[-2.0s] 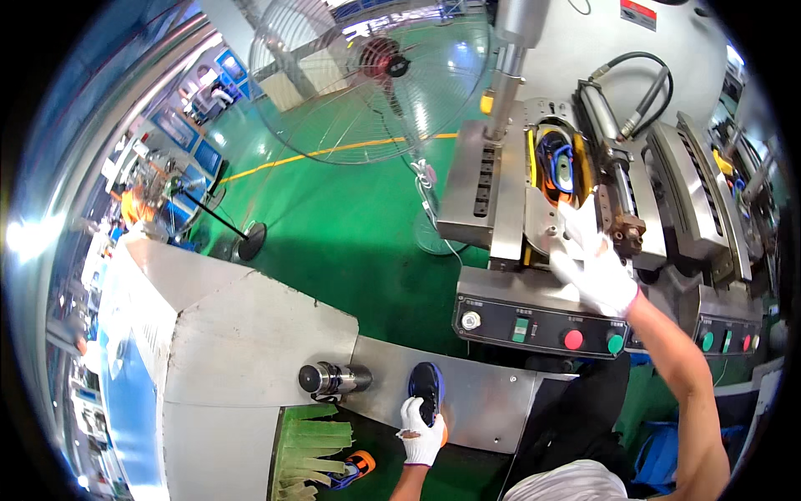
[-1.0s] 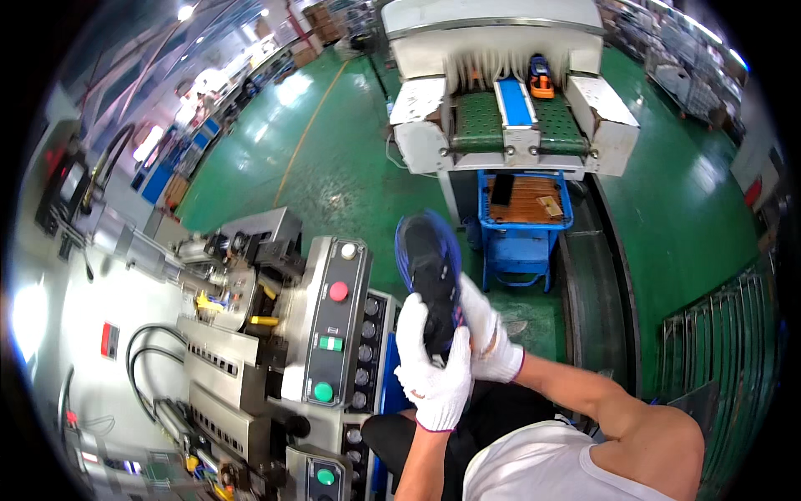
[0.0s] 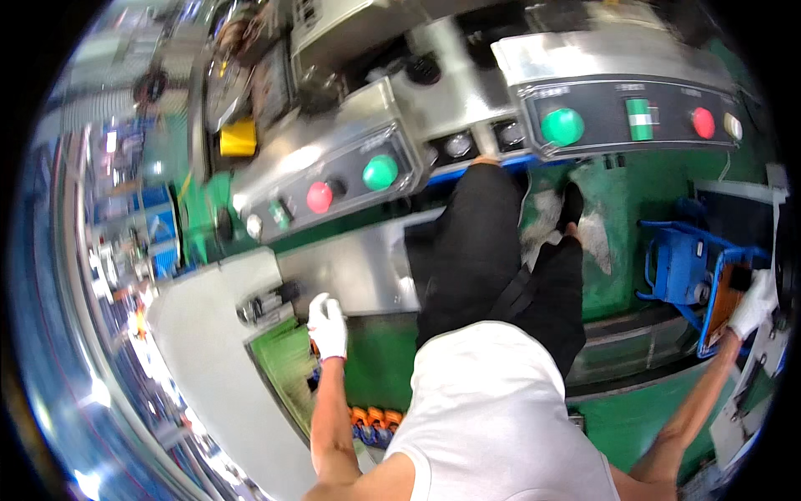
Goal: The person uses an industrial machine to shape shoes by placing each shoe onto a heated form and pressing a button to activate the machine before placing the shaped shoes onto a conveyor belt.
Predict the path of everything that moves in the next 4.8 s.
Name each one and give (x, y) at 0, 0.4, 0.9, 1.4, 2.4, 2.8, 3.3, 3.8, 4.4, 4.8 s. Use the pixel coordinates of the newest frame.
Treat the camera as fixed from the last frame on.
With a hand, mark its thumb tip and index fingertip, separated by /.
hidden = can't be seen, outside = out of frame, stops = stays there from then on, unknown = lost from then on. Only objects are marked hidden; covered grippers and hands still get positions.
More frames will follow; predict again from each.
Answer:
black, blue and orange sneaker: hidden hidden hidden outside outside outside (454, 241) (441, 244) (469, 274) (702, 419)
black, blue and orange sneaker: (392, 426) (392, 426) (390, 412) (323, 343) (650, 239) (675, 214) outside outside hidden hidden
left hand: (332, 309)/(327, 303) (380, 437)/(376, 451) (399, 417)/(402, 419) (373, 325)/(360, 323) outside unknown
right hand: (741, 263)/(744, 248) (601, 221)/(612, 190) (513, 208)/(499, 169) (389, 323)/(371, 293) (615, 286)/(621, 260) (643, 255)/(656, 227) outside outside (512, 225)/(565, 170) (622, 373)/(678, 382)

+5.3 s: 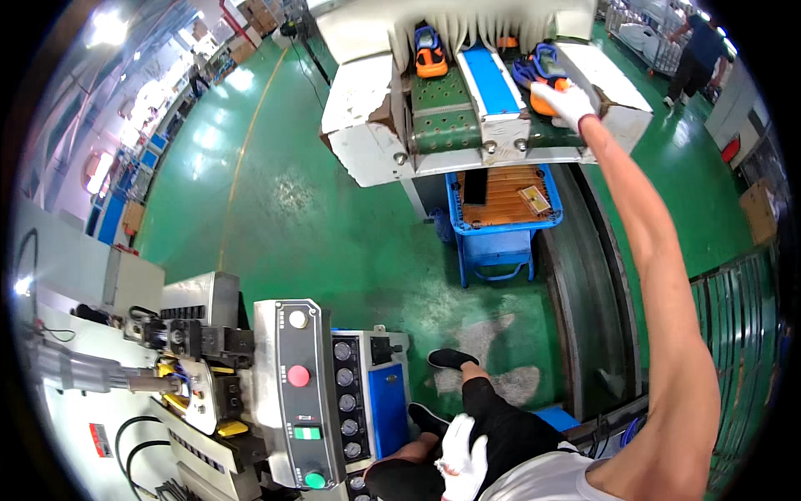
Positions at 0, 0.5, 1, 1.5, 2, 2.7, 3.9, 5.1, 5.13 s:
black, blue and orange sneaker: outside outside outside outside outside outside outside (411, 499) (427, 465)
black, blue and orange sneaker: (543, 78) hidden hidden hidden hidden hidden hidden (507, 41) (507, 41)
left hand: (483, 435)/(473, 420) outside outside outside outside outside outside (448, 479)/(418, 471) (465, 473)/(427, 463)

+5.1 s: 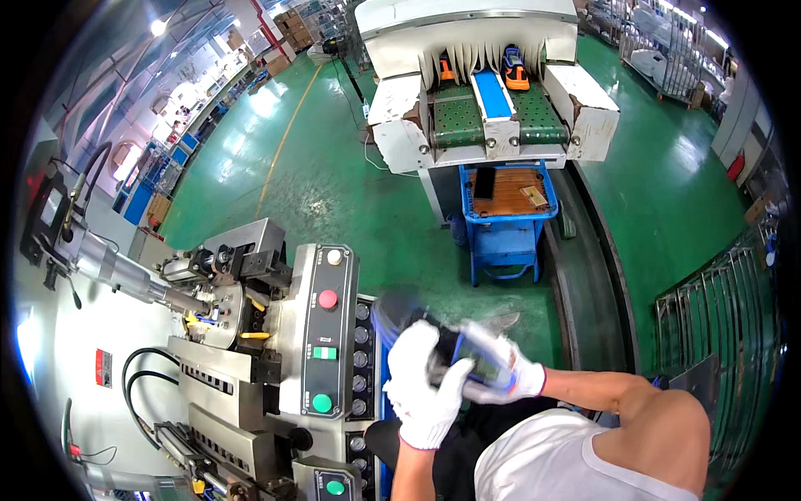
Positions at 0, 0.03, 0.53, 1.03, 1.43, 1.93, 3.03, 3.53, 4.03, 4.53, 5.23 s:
black, blue and orange sneaker: (432, 344) (446, 314) (455, 94) hidden hidden hidden (442, 78) stops
black, blue and orange sneaker: (209, 318) (209, 318) (209, 318) (209, 318) (209, 318) (209, 318) (209, 318) (239, 321) (229, 344) (389, 463) (399, 469)
black, blue and orange sneaker: outside outside outside outside outside outside (371, 428) (393, 315) (343, 313) (230, 316) (195, 344)
left hand: (460, 362)/(436, 341) (475, 350)/(445, 321) (460, 409)/(442, 396) outside outside (640, 500)/(647, 498) (311, 411)/(270, 395) (225, 313)/(217, 308) (209, 370)/(203, 358) (423, 483)/(424, 468) (423, 473)/(414, 462)
right hand: (466, 383)/(459, 326) (469, 355)/(469, 295) (444, 104)/(457, 95) (450, 185)/(448, 172) (425, 384)/(398, 374) (403, 441)/(375, 445) (418, 423)/(411, 404) (472, 360)/(461, 342) (405, 329)/(400, 316) (231, 316)/(241, 298) (346, 428)/(312, 406)

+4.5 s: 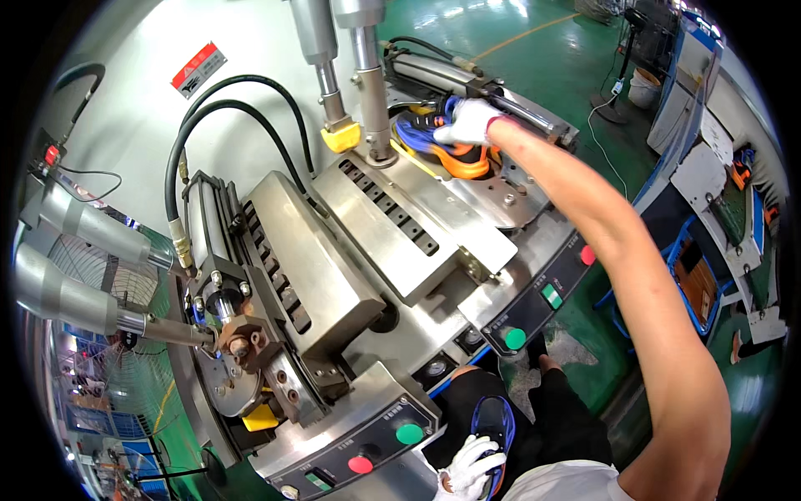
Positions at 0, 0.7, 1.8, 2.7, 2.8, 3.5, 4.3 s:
black, blue and orange sneaker: (491, 441) (493, 454) (761, 249) hidden hidden hidden hidden
black, blue and orange sneaker: (198, 307) (198, 307) (198, 307) (198, 307) (198, 307) (198, 307) (247, 312)
black, blue and orange sneaker: outside outside outside outside outside outside (538, 429)
left hand: (490, 474)/(503, 460) (487, 458)/(494, 445) (613, 420)/(626, 399) outside outside outside (264, 314)/(228, 310)
right hand: (437, 141)/(457, 134) (465, 365)/(457, 317) (762, 248)/(764, 259) (562, 372)/(559, 349) (536, 389)/(525, 367) outside (563, 452)/(538, 406)

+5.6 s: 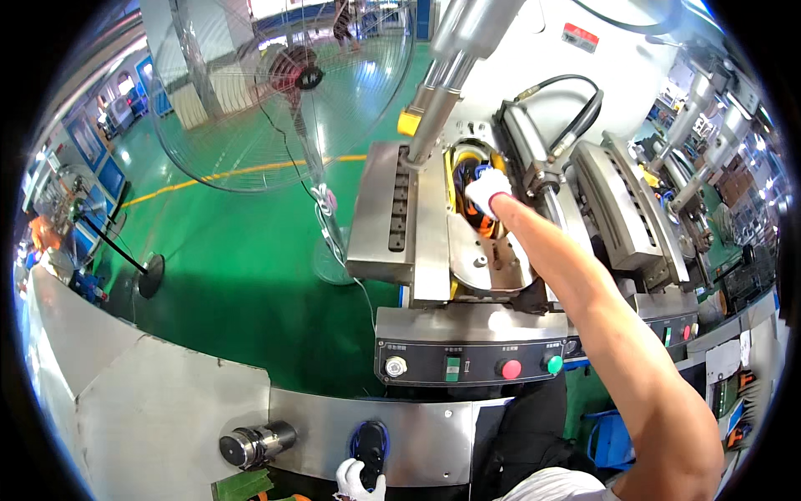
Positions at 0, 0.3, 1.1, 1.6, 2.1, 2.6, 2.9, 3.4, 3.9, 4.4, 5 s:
black, blue and orange sneaker: (369, 453) (366, 448) (504, 453) (715, 415) (733, 381) (744, 372) stops
black, blue and orange sneaker: (477, 198) (472, 194) (505, 148) stops
black, blue and orange sneaker: outside outside outside outside outside outside outside outside outside (520, 424) (631, 411)
left hand: (378, 473)/(360, 463) (374, 464)/(360, 454) (472, 430)/(464, 427) (685, 466)/(712, 441) (579, 448)/(587, 433) (554, 429)/(558, 411) outside/(311, 500) outside outside (531, 447)/(536, 437) (642, 224)/(636, 195)
right hand: (469, 184)/(475, 187) (460, 188)/(467, 186) (525, 465)/(532, 408) (682, 428)/(697, 423) (729, 374)/(724, 389) (675, 391)/(682, 385) (583, 406)/(588, 382) (557, 401)/(551, 378) (544, 434)/(536, 410) (531, 439)/(534, 422) (624, 438)/(618, 428)

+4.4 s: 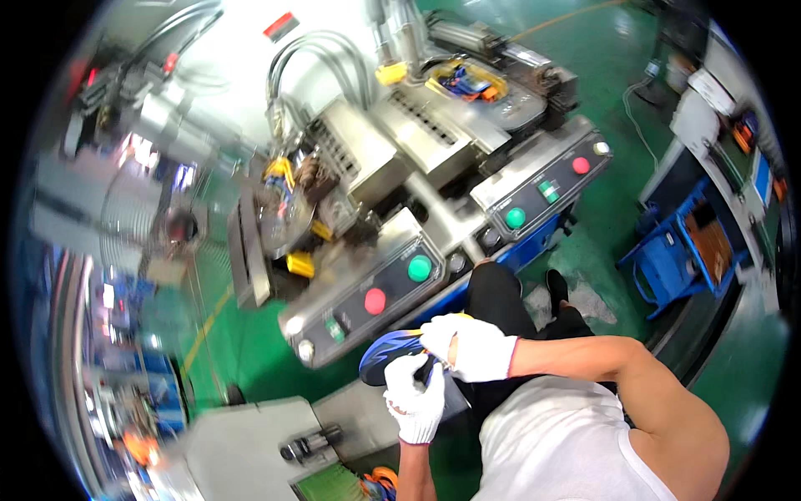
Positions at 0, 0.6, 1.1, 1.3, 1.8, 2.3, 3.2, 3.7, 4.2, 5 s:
black, blue and orange sneaker: (466, 83) (466, 83) (473, 75) (499, 98) (493, 330) (490, 332) (693, 253) hidden hidden hidden
black, blue and orange sneaker: (407, 353) (605, 265) (608, 242) (607, 198) (473, 79) (455, 73) (455, 73) (455, 73) hidden hidden
left hand: (439, 368)/(425, 360) (469, 85)/(444, 68) (446, 54)/(440, 49) (454, 89)/(456, 75) (485, 351)/(497, 338) (490, 349)/(497, 331) (691, 325)/(717, 310) (607, 340)/(616, 318) (426, 388)/(421, 385) (396, 489)/(395, 489)
right hand: (441, 359)/(432, 345) (612, 298)/(610, 285) (607, 282)/(606, 263) (610, 238)/(608, 227) (471, 82)/(476, 72) (461, 112)/(467, 86) (649, 315)/(687, 295) (770, 222)/(774, 231) unknown

